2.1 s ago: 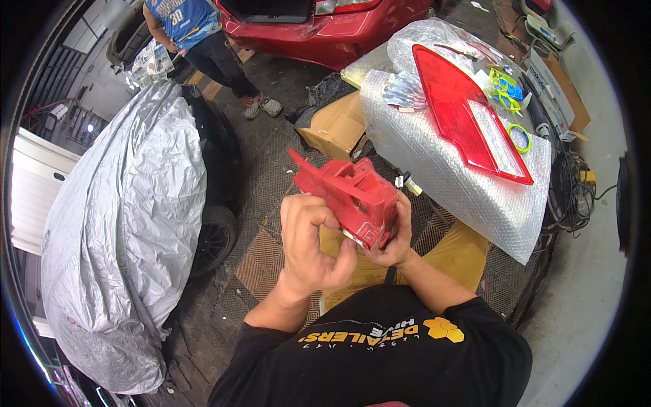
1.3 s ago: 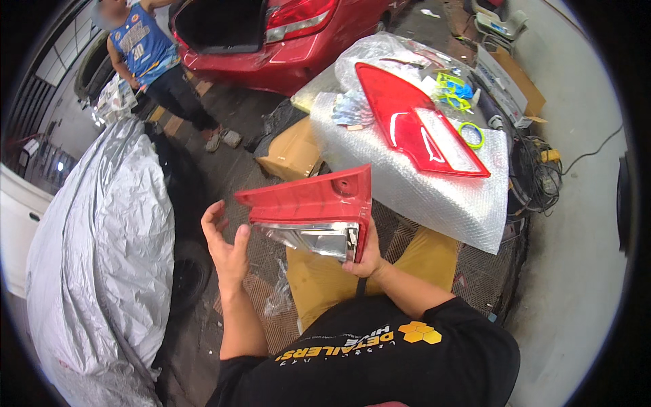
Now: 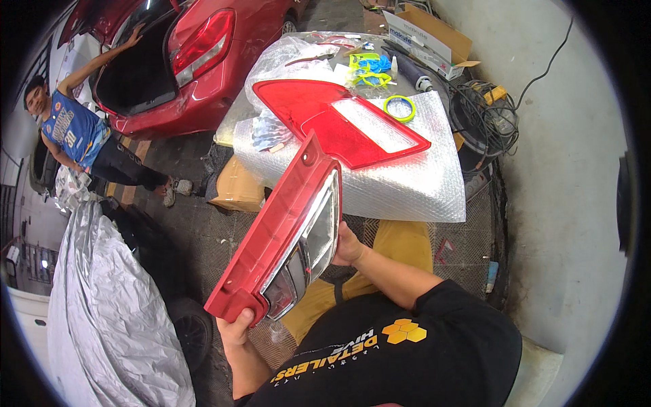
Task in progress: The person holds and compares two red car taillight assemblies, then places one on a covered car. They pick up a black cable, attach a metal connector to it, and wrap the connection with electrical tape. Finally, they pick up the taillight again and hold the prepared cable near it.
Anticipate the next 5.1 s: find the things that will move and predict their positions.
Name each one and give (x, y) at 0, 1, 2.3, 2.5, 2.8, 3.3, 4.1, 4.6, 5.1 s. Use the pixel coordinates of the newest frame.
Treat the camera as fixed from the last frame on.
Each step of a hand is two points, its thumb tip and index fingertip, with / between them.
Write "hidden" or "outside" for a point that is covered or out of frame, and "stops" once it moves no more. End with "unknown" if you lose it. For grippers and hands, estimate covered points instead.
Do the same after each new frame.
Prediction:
red and chrome taillight housing: (282, 236) (289, 234) (179, 188) (157, 143) (187, 113) (191, 136) (195, 180) (220, 144) (223, 125)
red taillight lens cover: (341, 124) (341, 124) (341, 124) (341, 124) (341, 124) (339, 121) (340, 123) (323, 102) (466, 93)
left hand: (248, 313)/(231, 282) (261, 305)/(238, 276) (130, 238)/(141, 223) (108, 155)/(119, 146) (160, 93)/(163, 93) (159, 133)/(164, 132) (156, 192)/(167, 186) (207, 141)/(220, 138) (212, 107)/(230, 101)
right hand: (345, 223)/(302, 220) (346, 219)/(307, 218) (313, 219)/(290, 216) (340, 253)/(321, 251) (370, 263)/(353, 259) (386, 172)/(387, 159) (365, 170)/(361, 163) (339, 140)/(338, 133) (446, 41)/(447, 31)

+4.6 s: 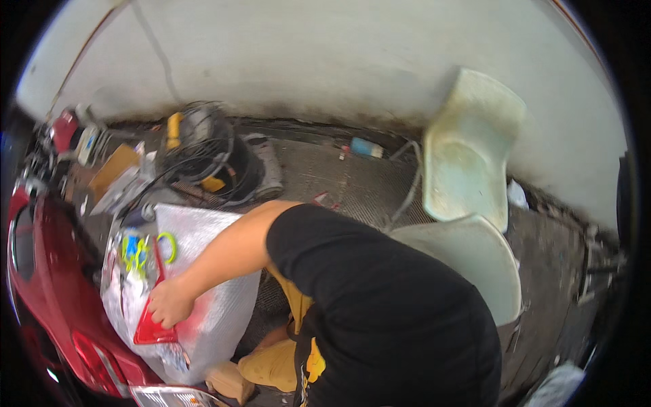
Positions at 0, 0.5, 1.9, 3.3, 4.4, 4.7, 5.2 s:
red and chrome taillight housing: (175, 398) (158, 395) (146, 289) hidden hidden outside outside
red taillight lens cover: (153, 310) (149, 193) (60, 301) hidden hidden hidden hidden
left hand: (171, 406)/(171, 395) (144, 398)/(142, 384) (132, 322)/(140, 311) unknown
right hand: (176, 322)/(172, 319) (89, 257)/(83, 244) (25, 231)/(27, 231) unknown

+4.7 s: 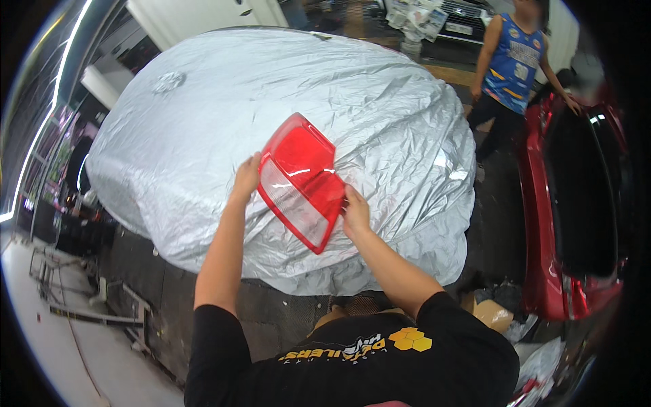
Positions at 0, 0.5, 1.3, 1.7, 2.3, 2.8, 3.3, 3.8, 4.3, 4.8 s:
red taillight lens cover: (301, 183) (280, 145) (278, 139) (279, 141) (297, 134) (302, 133) (293, 137) (299, 137) (301, 136) (320, 138)
left hand: (256, 153)/(259, 159) (268, 100)/(268, 105) (270, 105)/(267, 109) (269, 105)/(264, 107) (263, 122)/(264, 126) (271, 128)/(272, 132) (256, 145)/(253, 140) (269, 185)/(254, 152) (266, 180)/(254, 157) (333, 248)/(342, 222)
right hand: (348, 187)/(341, 185) (305, 164)/(300, 166) (295, 148)/(296, 147) (297, 149)/(299, 148) (304, 145)/(305, 143) (308, 149)/(307, 148) (321, 174)/(324, 170) (397, 270)/(396, 267) (399, 274)/(397, 272) (394, 334)/(394, 335)

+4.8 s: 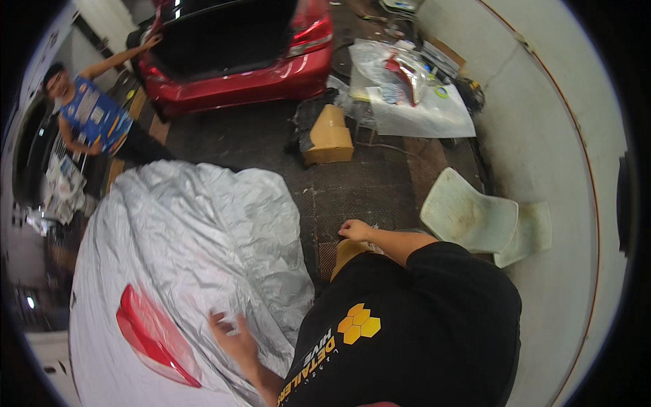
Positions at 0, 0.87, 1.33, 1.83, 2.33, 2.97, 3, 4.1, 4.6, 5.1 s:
black rotary tool handpiece with flexible cable: hidden hidden hidden hidden (432, 59) (430, 60) (430, 59) (495, 97) (484, 105) (470, 113)
small metal rotary bit: hidden hidden hidden hidden hidden hidden hidden (507, 97) (489, 97) (467, 98)
left hand: (239, 317)/(211, 310) (374, 166)/(366, 155) (414, 106)/(410, 99) (428, 115)/(418, 113) (433, 141)/(425, 141) (430, 148)/(424, 145) (431, 148)/(425, 145) (452, 144)/(449, 138) (463, 118)/(460, 115) (466, 106)/(467, 107)
right hand: (340, 232)/(343, 231) (423, 225)/(419, 236) (461, 153)/(458, 161) (465, 98)/(464, 102) (433, 67)/(433, 64) (434, 62)/(432, 62) (434, 62)/(433, 63) (491, 97)/(492, 94) (482, 106)/(478, 104) (470, 124)/(465, 121)

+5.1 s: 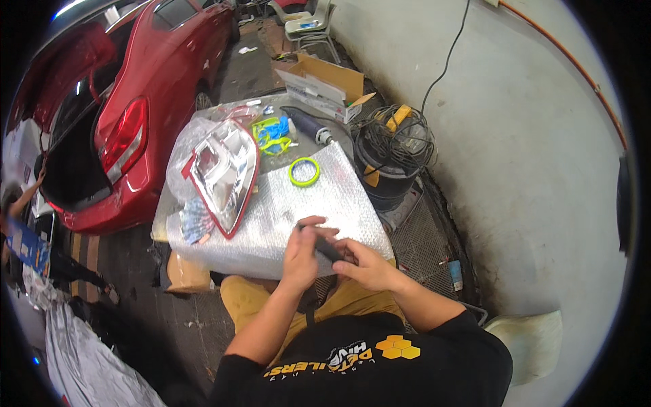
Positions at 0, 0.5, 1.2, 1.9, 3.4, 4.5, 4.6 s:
black rotary tool handpiece with flexible cable: (323, 246) (263, 259) (297, 239) (302, 238) (308, 238) (357, 270) (362, 270)
small metal rotary bit: (328, 188) (233, 236) (282, 202) (301, 190) hidden hidden hidden
left hand: (308, 227)/(321, 220) (236, 246)/(252, 243) (277, 217)/(304, 219) (307, 231)/(321, 224) (310, 252)/(314, 242) (351, 281)/(351, 273) (356, 280)/(355, 272)
right hand: (335, 268)/(332, 252) (363, 148)/(361, 148) (336, 203)/(332, 196) (302, 199)/(294, 206) (300, 220)/(319, 224) (373, 274)/(379, 275) (381, 272)/(385, 271)

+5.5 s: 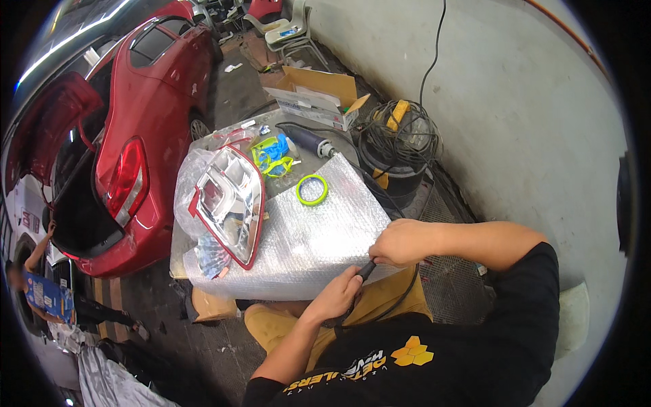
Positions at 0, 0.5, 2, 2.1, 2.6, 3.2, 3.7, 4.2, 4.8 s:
black rotary tool handpiece with flexible cable: (361, 275) (361, 274) (360, 270) (362, 271) (359, 264) (287, 226) (290, 221) stops
small metal rotary bit: hidden hidden hidden hidden (376, 238) (354, 126) (319, 109) (315, 107) hidden
left hand: (359, 277)/(360, 280) (358, 278)/(363, 277) (359, 274)/(362, 273) (360, 275)/(364, 275) (355, 268)/(357, 265) (296, 239)/(277, 217) (303, 237)/(295, 221) stops
right hand: (380, 262)/(385, 256) (380, 262)/(373, 253) (376, 258)/(382, 256) (375, 258)/(379, 256) (378, 236)/(387, 236) (359, 129)/(364, 137) (318, 125)/(326, 115) (315, 112)/(321, 113) (322, 102)/(326, 104)

